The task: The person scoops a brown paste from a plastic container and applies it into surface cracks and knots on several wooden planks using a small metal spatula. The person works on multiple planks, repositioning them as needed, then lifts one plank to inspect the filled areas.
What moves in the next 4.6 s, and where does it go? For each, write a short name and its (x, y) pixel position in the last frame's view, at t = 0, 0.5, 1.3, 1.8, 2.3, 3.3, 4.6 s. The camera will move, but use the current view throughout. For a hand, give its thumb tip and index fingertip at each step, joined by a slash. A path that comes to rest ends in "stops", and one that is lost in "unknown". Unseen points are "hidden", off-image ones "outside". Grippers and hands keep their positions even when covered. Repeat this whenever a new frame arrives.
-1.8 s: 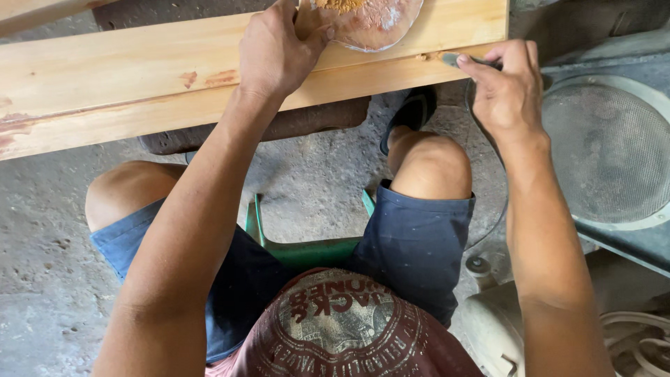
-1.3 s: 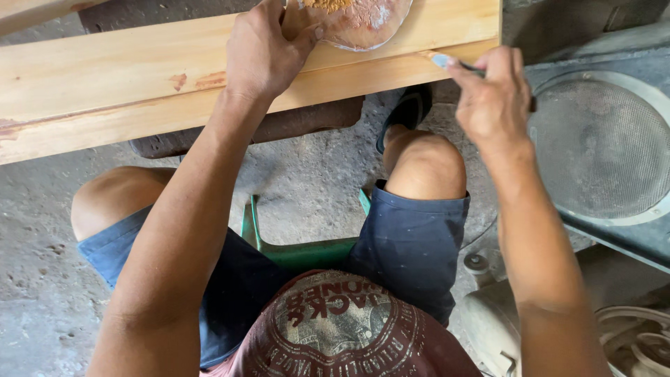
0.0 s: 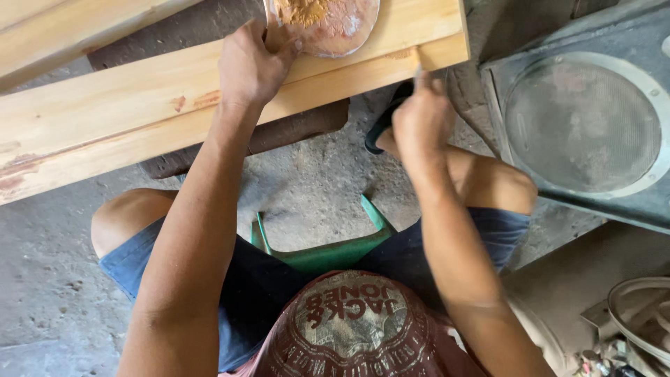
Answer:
small metal spatula: (421, 73) (431, 74) (474, 47) (467, 54) (479, 48) (484, 58) (476, 59)
right hand: (420, 96)/(426, 71) (423, 91)/(427, 66) (480, 53)/(464, 50) (466, 64)/(451, 61) (498, 62)/(475, 54) (504, 60)/(483, 56) (475, 74)/(478, 44)

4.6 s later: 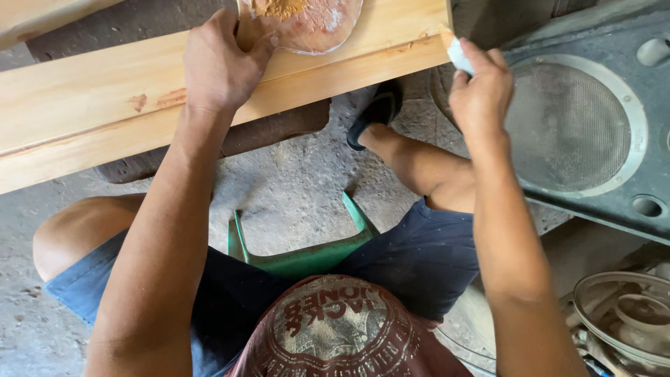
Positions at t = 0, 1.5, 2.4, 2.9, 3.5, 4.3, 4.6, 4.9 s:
plastic container of brown paste: (304, 17) (304, 8) outside outside outside (304, 7) (302, 11) (303, 14)
small metal spatula: (462, 59) (467, 61) (452, 67) (358, 56) (314, 38) (463, 41) (476, 41) (466, 39)
right hand: (460, 74)/(464, 43) (464, 75)/(466, 47) (450, 80)/(462, 56) (375, 72)/(361, 49) (324, 39)/(305, 23) (477, 51)/(460, 48) (487, 52)/(470, 44) (480, 54)/(461, 47)

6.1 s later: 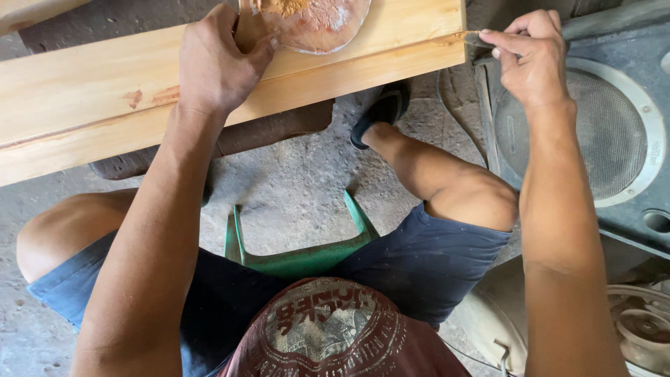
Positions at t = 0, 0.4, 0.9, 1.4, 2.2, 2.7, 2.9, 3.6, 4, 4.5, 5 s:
plastic container of brown paste: (311, 17) (307, 1) outside (308, 2) (307, 8) (312, 15) (310, 15) (311, 17) (309, 11) (304, 19) (302, 12)
small metal spatula: (487, 39) (505, 65) (463, 70) (470, 79) (455, 56) (486, 47) (488, 58) (490, 45) (474, 80) (405, 80) (396, 82)
right hand: (501, 52)/(485, 41) (521, 84)/(513, 66) (462, 81)/(470, 59) (460, 86)/(468, 64) (461, 70)/(445, 62) (498, 58)/(485, 46) (492, 68)/(476, 57) (505, 59)/(489, 46) (482, 90)/(482, 68) (413, 96)/(416, 71) (407, 95)/(407, 70)

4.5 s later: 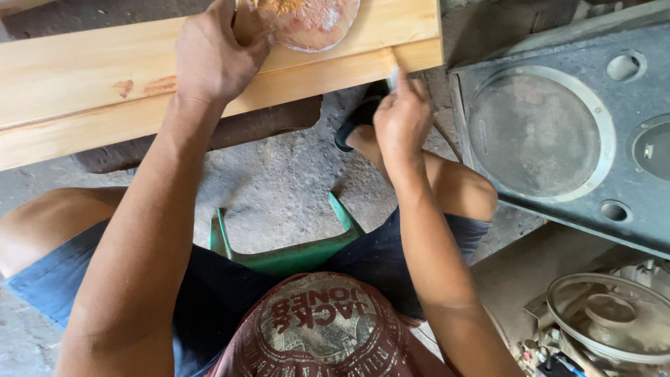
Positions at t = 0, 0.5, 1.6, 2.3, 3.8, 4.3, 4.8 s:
plastic container of brown paste: (304, 16) (302, 9) outside (306, 9) outside hidden hidden
small metal spatula: (395, 79) (387, 79) (355, 56) (427, 63) (445, 76) (250, 112) (291, 105)
left hand: (267, 34)/(238, 25) (271, 31)/(239, 24) (268, 38)/(242, 32) (269, 36)/(239, 32) (236, 16)/(213, 15) unknown
right hand: (402, 94)/(405, 70) (398, 92)/(397, 68) (376, 84)/(362, 56) (436, 79)/(423, 59) (457, 88)/(453, 67) (282, 134)/(266, 104) (307, 122)/(297, 103)

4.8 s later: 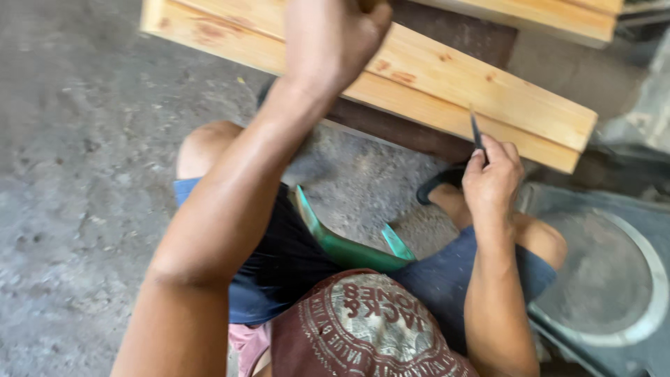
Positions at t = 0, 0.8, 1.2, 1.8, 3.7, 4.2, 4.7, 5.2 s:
plastic container of brown paste: hidden outside outside outside outside outside (473, 40) (473, 40)
small metal spatula: (477, 136) (435, 113) (273, 65) (337, 75) (506, 169) (540, 125) (548, 45) outside
pale grooved wooden plank with knots: (393, 73) (393, 73) (393, 73) (393, 73) (393, 73) (393, 73) (393, 73) (371, 99)
left hand: (386, 6)/(371, 2) (424, 12)/(398, 22) outside outside outside (447, 3)/(423, 13) (395, 14)/outside (403, 95)/(394, 119)
right hand: (481, 154)/(484, 137) (437, 129)/(437, 113) (279, 93)/(266, 59) (325, 104)/(319, 71) (489, 179)/(507, 161) (540, 157)/(564, 134) (545, 46)/(559, 29) (622, 101)/(593, 117)

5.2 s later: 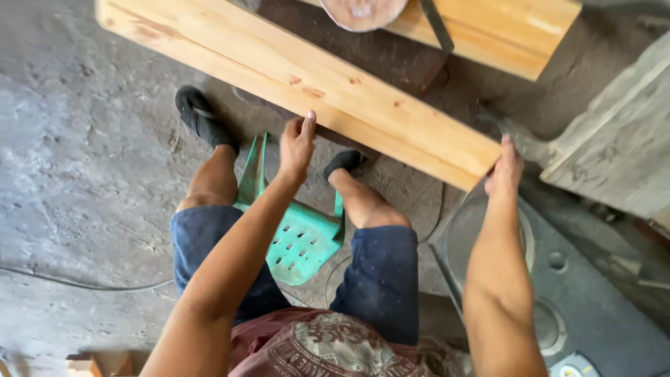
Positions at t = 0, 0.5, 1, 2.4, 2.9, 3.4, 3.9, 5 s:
pale grooved wooden plank with knots: (306, 84) (273, 110) (186, 137) outside outside outside stops
left hand: (304, 107)/(308, 117) (224, 138)/(239, 112) (173, 186)/(174, 156) outside outside (41, 220)/(21, 222) (71, 206)/(63, 198) outside
right hand: (519, 134)/(504, 137) (460, 101)/(456, 105) (283, 51)/(283, 52) outside outside (16, 231)/outside (88, 206)/(60, 195) outside

